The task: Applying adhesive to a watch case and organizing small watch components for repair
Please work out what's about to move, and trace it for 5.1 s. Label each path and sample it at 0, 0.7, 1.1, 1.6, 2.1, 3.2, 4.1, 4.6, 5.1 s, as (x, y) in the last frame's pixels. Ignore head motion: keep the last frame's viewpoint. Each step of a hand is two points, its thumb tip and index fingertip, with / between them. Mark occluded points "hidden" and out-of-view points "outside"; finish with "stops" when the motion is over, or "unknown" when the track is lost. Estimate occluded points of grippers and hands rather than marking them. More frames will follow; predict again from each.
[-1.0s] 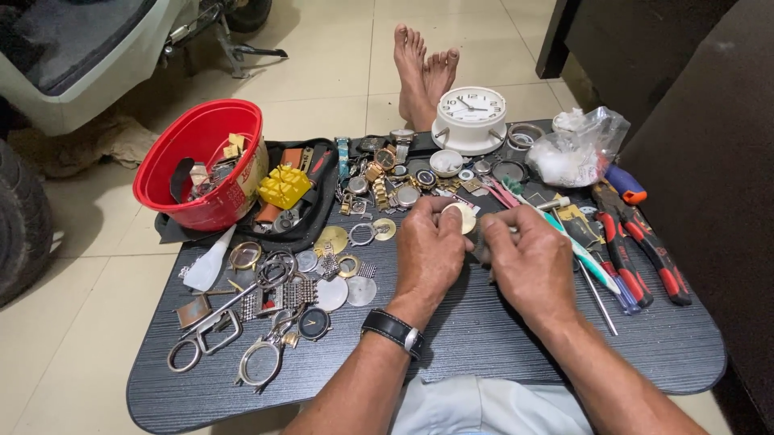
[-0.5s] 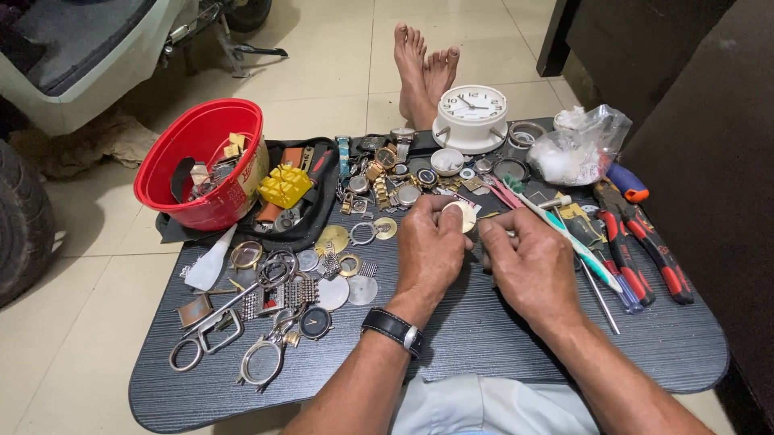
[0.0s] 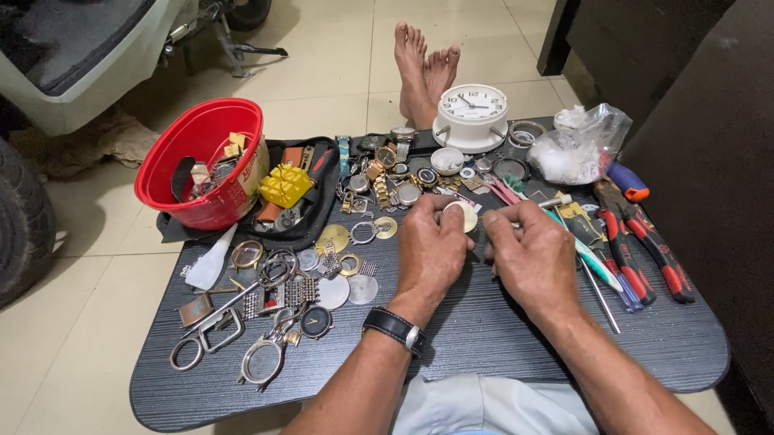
right hand: (495, 220)/(490, 226) (493, 219)/(487, 226) (493, 216)/(488, 222) (481, 227)/(478, 232) (478, 232)/(475, 235) (484, 231)/(480, 237) (484, 230)/(482, 235) (487, 222)/(483, 228) (488, 225)/(484, 232)

